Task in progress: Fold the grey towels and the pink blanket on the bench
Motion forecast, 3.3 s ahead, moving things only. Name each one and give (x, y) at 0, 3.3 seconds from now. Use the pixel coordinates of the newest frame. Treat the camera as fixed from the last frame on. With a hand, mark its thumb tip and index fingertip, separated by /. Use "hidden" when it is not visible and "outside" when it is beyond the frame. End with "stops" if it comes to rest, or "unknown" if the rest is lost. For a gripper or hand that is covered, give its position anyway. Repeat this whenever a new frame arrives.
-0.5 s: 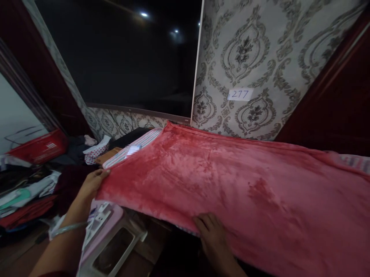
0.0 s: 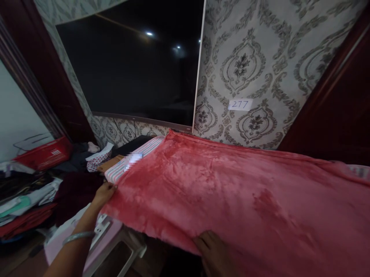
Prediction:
pink fleece blanket: (243, 199) (226, 184)
left hand: (116, 186)/(115, 189) (172, 139)/(171, 140)
right hand: (207, 253)/(193, 243) (240, 201)/(235, 201)

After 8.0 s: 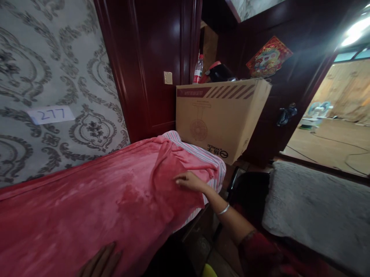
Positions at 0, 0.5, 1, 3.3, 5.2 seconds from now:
pink fleece blanket: (81, 212) (83, 212) (95, 199) (91, 207) (102, 191)
right hand: (178, 179)/(176, 176) (211, 162)/(210, 159) (206, 154)/(205, 153) (222, 171)/(223, 168) (183, 148)/(185, 149)

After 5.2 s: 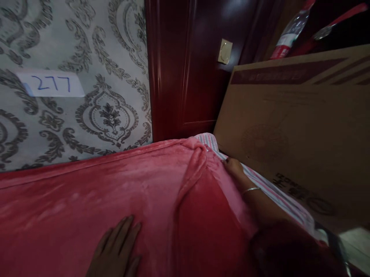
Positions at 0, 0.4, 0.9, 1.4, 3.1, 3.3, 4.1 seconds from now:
pink fleece blanket: (98, 212) (92, 214) (57, 258) (48, 265) (100, 211) (98, 209) (102, 257)
left hand: (132, 255)/(139, 227) (133, 249)/(139, 223) (137, 248)/(141, 222) (136, 247)/(141, 221) (134, 255)/(142, 227) (137, 258)/(146, 227) (145, 263)/(148, 226)
right hand: (223, 160)/(225, 162) (237, 172)/(236, 172) (195, 226)/(191, 226) (290, 211)/(283, 203) (234, 158)/(232, 158) (234, 162)/(232, 162) (205, 177)/(204, 169)

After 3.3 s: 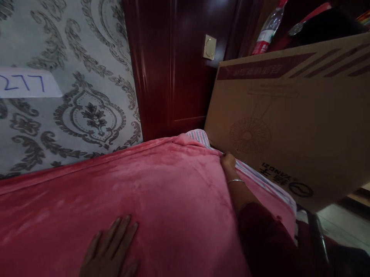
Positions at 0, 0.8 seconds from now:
pink fleece blanket: (87, 215) (94, 264)
left hand: (130, 260)/(138, 228) (138, 264)/(141, 228)
right hand: (224, 157)/(223, 157) (197, 174)/(196, 166)

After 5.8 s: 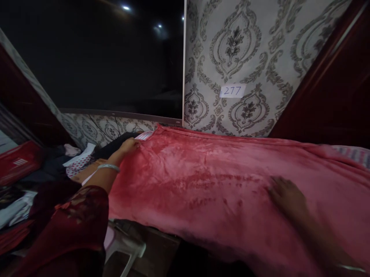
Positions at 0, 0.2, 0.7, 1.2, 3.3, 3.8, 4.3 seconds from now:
pink fleece blanket: (237, 189) (233, 191) (229, 192) (229, 191) (221, 192) (217, 193) (228, 196)
left hand: (138, 146)/(140, 147) (136, 142)/(138, 143) (132, 137)/(134, 138) (134, 139)/(137, 139) unknown
right hand: (269, 185)/(269, 177) (229, 179)/(226, 170) (197, 174)/(199, 160) (207, 162)/(204, 164) (257, 179)/(250, 176) (237, 174)/(238, 162) (254, 166)/(247, 166)

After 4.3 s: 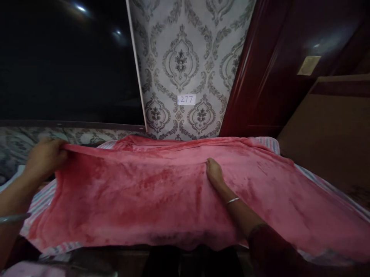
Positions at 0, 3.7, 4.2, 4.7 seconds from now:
pink fleece blanket: (188, 192) (206, 179) (209, 184) (208, 185)
right hand: (208, 162)/(204, 163) (217, 208)/(210, 200) (232, 204)/(222, 200) (225, 204)/(219, 203)

